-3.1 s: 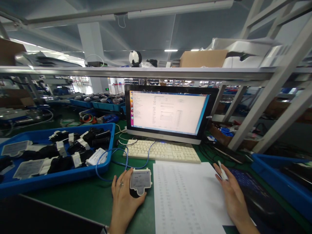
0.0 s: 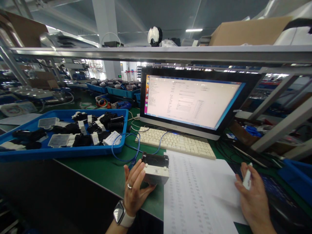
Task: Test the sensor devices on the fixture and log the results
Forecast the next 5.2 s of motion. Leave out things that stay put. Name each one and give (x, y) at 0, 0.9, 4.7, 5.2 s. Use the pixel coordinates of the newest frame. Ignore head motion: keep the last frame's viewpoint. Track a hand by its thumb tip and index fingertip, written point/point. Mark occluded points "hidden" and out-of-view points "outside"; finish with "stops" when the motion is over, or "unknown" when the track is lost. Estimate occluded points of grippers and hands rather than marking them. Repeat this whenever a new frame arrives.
white and black sensor device: (156, 170) (155, 170) (235, 149) (235, 149)
white and black sensor device: hidden hidden (194, 156) (156, 166)
white pen: (248, 177) (218, 187) stops
left hand: (152, 178)/(145, 172) (157, 183)/(150, 170) unknown
right hand: (233, 178)/(246, 165) (186, 179)/(189, 162) (200, 158)/(200, 153) (157, 181)/(154, 175)

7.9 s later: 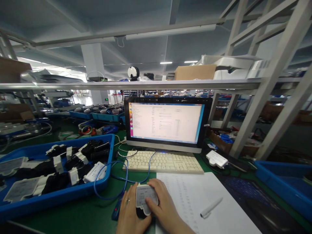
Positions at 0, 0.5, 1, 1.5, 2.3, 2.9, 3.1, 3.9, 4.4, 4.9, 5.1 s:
blue cable probe: (117, 210) (117, 210) (117, 210) (117, 210) (117, 210) (117, 210) (117, 210) (117, 210) (117, 203) (138, 183) (140, 181)
left hand: (142, 206)/(137, 185) (143, 206)/(137, 186) (142, 206)/(137, 185) (144, 207)/(137, 185) (144, 206)/(137, 185) (145, 206)/(138, 185) (145, 208)/(138, 185) (145, 211)/(135, 185) (118, 210)/(118, 205) (138, 189)/(137, 181) (140, 188)/(138, 180)
right hand: (147, 198)/(147, 186) (147, 198)/(147, 186) (147, 198)/(146, 186) (147, 197)/(147, 186) (147, 198)/(147, 186) (147, 198)/(147, 186) (147, 197)/(146, 186) (148, 197)/(147, 186) (158, 188)/(152, 176) (161, 186)/(154, 177) (162, 184)/(155, 176)

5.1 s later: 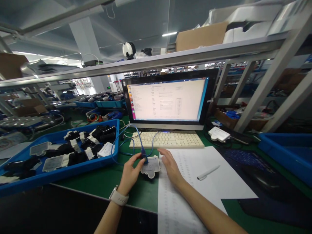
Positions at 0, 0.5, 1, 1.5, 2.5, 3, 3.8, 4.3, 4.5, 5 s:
white pen: (209, 172) (209, 172) (209, 172) (209, 172) (209, 172) (209, 172) (209, 172) (209, 172) (209, 172) (216, 168)
blue cable probe: (144, 155) (146, 157) (146, 161) (146, 162) (147, 162) (147, 162) (148, 162) (132, 164) (133, 165) (134, 168)
left hand: (144, 159)/(143, 154) (144, 162)/(144, 157) (144, 167)/(144, 159) (144, 167)/(145, 159) (143, 167)/(145, 160) (144, 167)/(145, 160) (144, 166)/(144, 159) (133, 160)/(126, 154) (135, 164)/(133, 156) (158, 220)/(167, 220)
right hand: (163, 156)/(157, 151) (223, 156)/(212, 148) (253, 179)/(252, 168) (252, 179)/(248, 167) (253, 180)/(248, 168) (253, 180)/(248, 168) (253, 181)/(248, 168) (251, 176)/(247, 163) (225, 170)/(211, 161) (211, 163)/(208, 165)

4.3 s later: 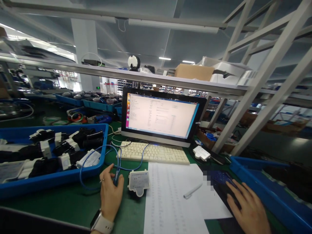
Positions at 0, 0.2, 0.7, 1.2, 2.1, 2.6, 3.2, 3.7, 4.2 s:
white pen: (193, 190) (193, 190) (201, 186) (189, 197) (194, 172) stops
left hand: (121, 173)/(114, 165) (124, 178)/(122, 168) outside outside (182, 198)/(177, 182) stops
right hand: (228, 194)/(224, 182) (208, 188)/(196, 178) (197, 180)/(194, 182) (183, 198)/(178, 189) (182, 170)/(185, 174) (181, 172)/(184, 176) stops

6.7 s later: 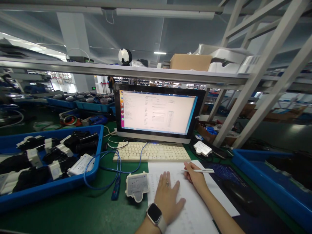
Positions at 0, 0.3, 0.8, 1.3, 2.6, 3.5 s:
white pen: (200, 170) (198, 169) (195, 168) (195, 168) (195, 168) (206, 170)
right hand: (185, 162)/(186, 170) (183, 163)/(190, 173) (185, 167)/(189, 173) (185, 168)/(189, 173) (186, 167)/(191, 172) (195, 162)/(199, 167)

